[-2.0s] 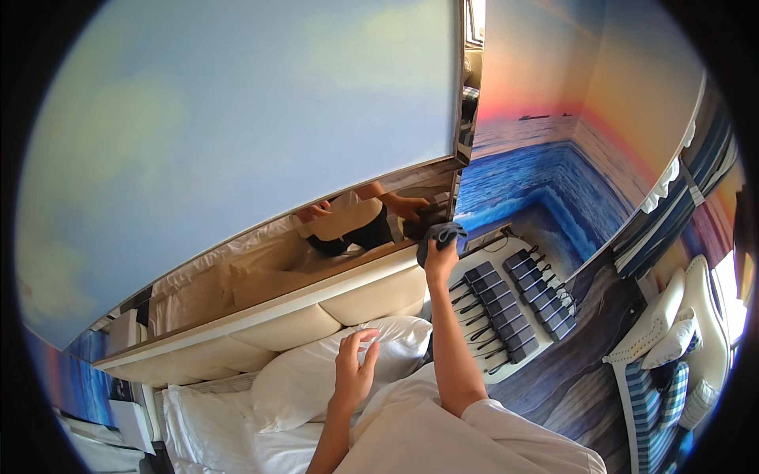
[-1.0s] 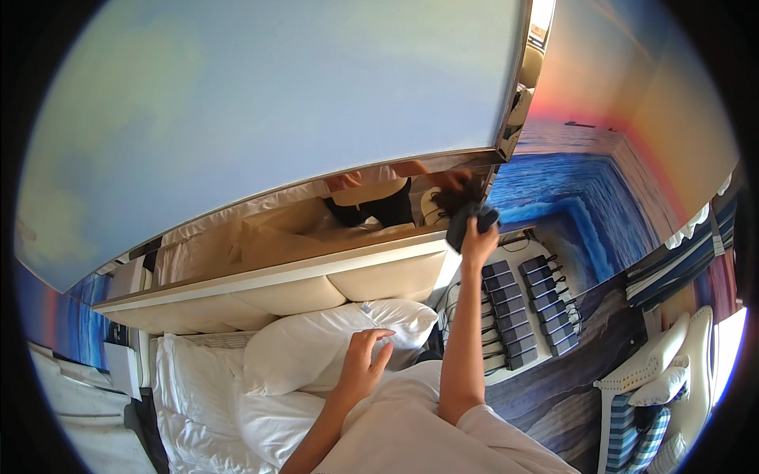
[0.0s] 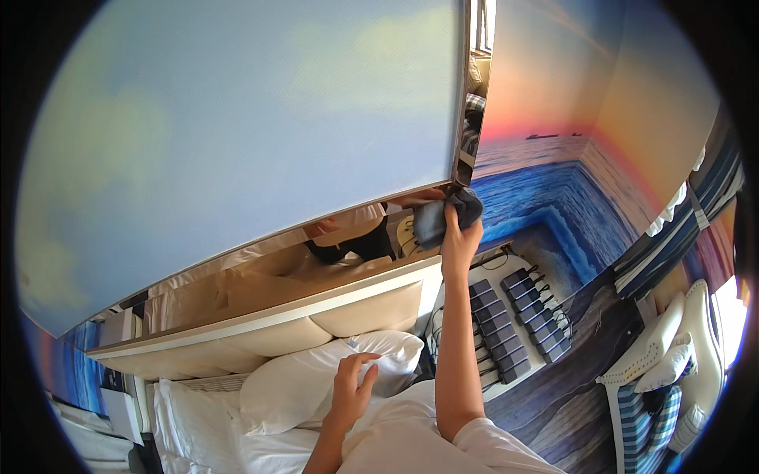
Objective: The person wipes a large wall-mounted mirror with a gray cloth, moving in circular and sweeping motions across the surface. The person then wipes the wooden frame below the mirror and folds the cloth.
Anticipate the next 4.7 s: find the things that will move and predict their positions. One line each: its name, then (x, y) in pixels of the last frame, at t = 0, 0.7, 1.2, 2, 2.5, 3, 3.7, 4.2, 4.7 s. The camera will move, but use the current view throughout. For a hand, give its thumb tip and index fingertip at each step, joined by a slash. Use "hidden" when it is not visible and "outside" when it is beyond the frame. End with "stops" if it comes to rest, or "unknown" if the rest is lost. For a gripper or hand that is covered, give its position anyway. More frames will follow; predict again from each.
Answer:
gray cleaning cloth: (446, 217) (438, 247) (442, 246) (441, 229) (440, 249) (445, 262) (460, 226) (440, 225) (410, 228)
left hand: (377, 367)/(377, 357) (367, 374)/(370, 363) (357, 372)/(359, 361) (399, 363)/(398, 354) (412, 361)/(411, 353) (345, 379)/(344, 369) (325, 377)/(328, 371) (328, 385)/(330, 377) (337, 380)/(339, 371)
right hand: (449, 210)/(451, 208) (445, 235)/(451, 233) (450, 234)/(455, 230) (450, 221)/(450, 223) (444, 245)/(444, 249) (448, 253)/(449, 251) (467, 222)/(464, 221) (453, 211)/(445, 210) (412, 221)/(403, 218)

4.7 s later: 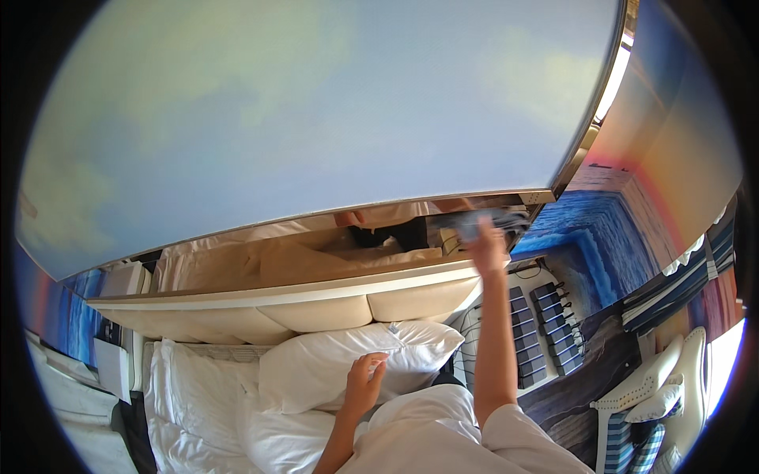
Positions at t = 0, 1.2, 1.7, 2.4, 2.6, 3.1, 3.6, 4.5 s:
gray cleaning cloth: (482, 224) (323, 285) (374, 303) (460, 239) (417, 235) (429, 239) (377, 241) (387, 247)
left hand: (384, 364)/(386, 356) (326, 337)/(361, 332) (329, 294)/(347, 283) (481, 256)/(489, 231) (432, 251)/(440, 229) (453, 240)/(446, 219) (404, 247)/(401, 228) (397, 265)/(389, 248)
right hand: (485, 217)/(475, 213) (342, 275)/(337, 281) (413, 302)/(405, 300) (503, 287)/(491, 293) (510, 269)/(498, 276) (506, 290)/(497, 294) (474, 298)/(464, 300) (430, 315)/(424, 317)

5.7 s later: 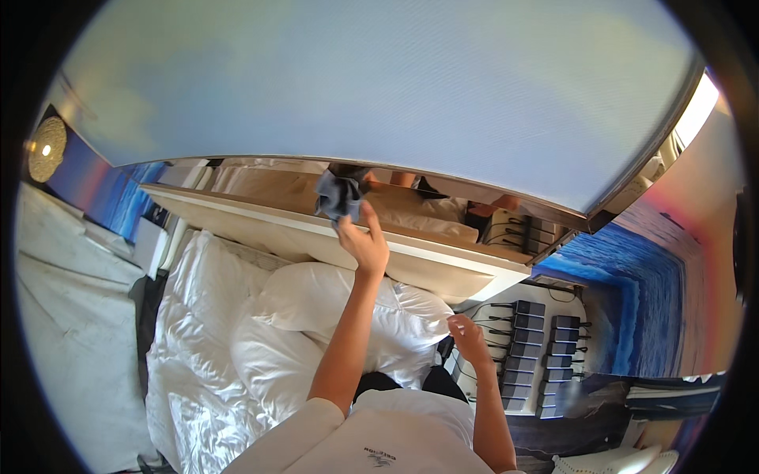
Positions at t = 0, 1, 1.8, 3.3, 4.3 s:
gray cleaning cloth: (339, 197) (465, 315) (331, 199) (306, 208) (276, 197)
left hand: (374, 210)/(360, 203) (441, 313)/(464, 304) (347, 215)/(335, 206) (353, 216)/(334, 203) (302, 192)/(289, 196)
right hand: (451, 321)/(451, 317) (483, 307)/(481, 291) (489, 309)/(480, 307) (493, 343)/(483, 339) (476, 329)/(466, 326)

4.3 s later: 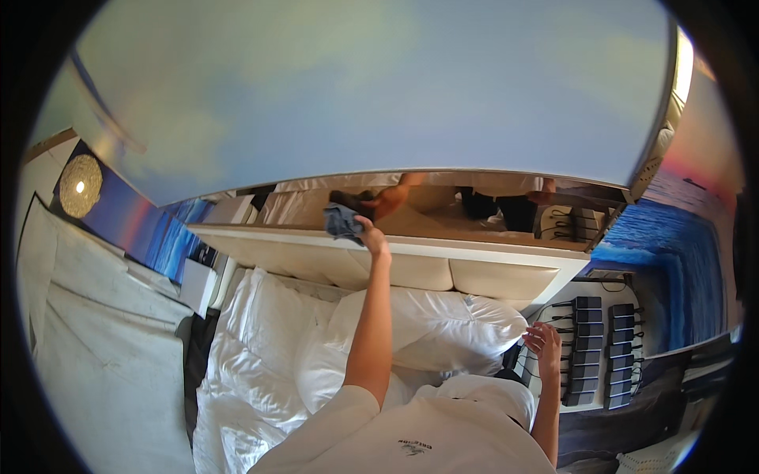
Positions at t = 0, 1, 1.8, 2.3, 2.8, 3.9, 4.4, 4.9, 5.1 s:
gray cleaning cloth: (344, 223) (391, 201) (534, 284) (582, 234) (548, 213) (619, 256) (527, 222) (438, 211) (503, 224)
left hand: (372, 215)/(355, 221) (422, 210)/(398, 200) (511, 270)/(538, 276) (498, 266)/(516, 269) (456, 312)/(460, 310) (443, 342)/(455, 343) (450, 346)/(461, 349) (434, 307)/(444, 307) (421, 296)/(431, 295)
right hand: (548, 325)/(537, 325) (530, 312)/(517, 318) (538, 322)/(532, 302) (614, 229)/(600, 225) (550, 217)/(553, 210) (627, 253)/(623, 243) (537, 222)/(536, 210) (450, 217)/(444, 201) (518, 221)/(517, 211)

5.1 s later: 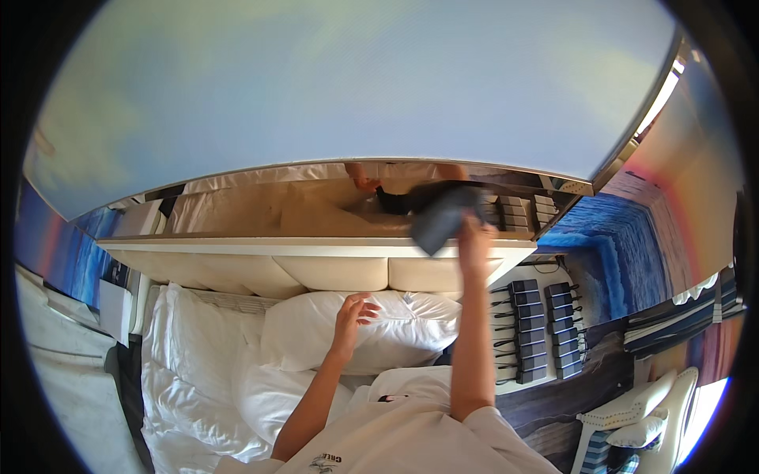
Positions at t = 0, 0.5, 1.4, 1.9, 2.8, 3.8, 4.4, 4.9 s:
gray cleaning cloth: (448, 217) (505, 241) (460, 244) (518, 256) (389, 230) (523, 269) (481, 245) (352, 233)
left hand: (361, 301)/(371, 298) (380, 320)/(392, 319) (395, 326)/(406, 325) (388, 326)/(398, 326) (356, 341)/(365, 338) (388, 321)/(396, 320) (388, 322)/(395, 321) (368, 334)/(376, 330)
right hand: (465, 214)/(463, 204) (514, 242)/(512, 232) (462, 251)/(457, 237) (537, 246)/(534, 246) (382, 241)/(381, 238) (554, 260)/(548, 261) (468, 251)/(472, 239) (342, 242)/(342, 237)

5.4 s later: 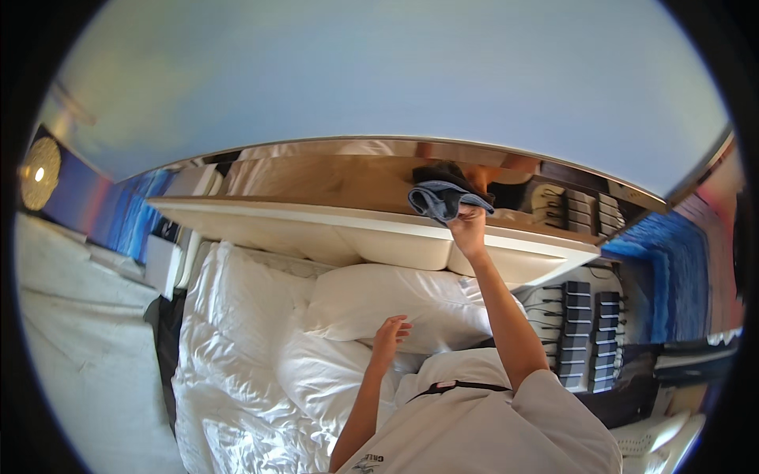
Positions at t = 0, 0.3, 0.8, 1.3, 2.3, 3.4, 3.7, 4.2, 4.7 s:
gray cleaning cloth: (446, 200) (541, 227) (629, 310) (553, 221) (506, 221) (357, 207) (520, 236) (554, 247) (365, 208)
left hand: (399, 320)/(408, 318) (419, 315)/(427, 314) (421, 319)/(429, 318) (412, 322)/(420, 317) (395, 346)/(402, 331) (374, 349)/(377, 340) (404, 309)/(412, 300) (427, 326)/(437, 321) (396, 341)/(403, 330)
right hand: (444, 214)/(438, 207) (559, 236)/(557, 231) (652, 300)/(648, 301) (546, 221)/(552, 226) (495, 225)/(497, 215) (357, 214)/(356, 211) (516, 234)/(522, 220) (551, 243)/(551, 233) (361, 208)/(363, 202)

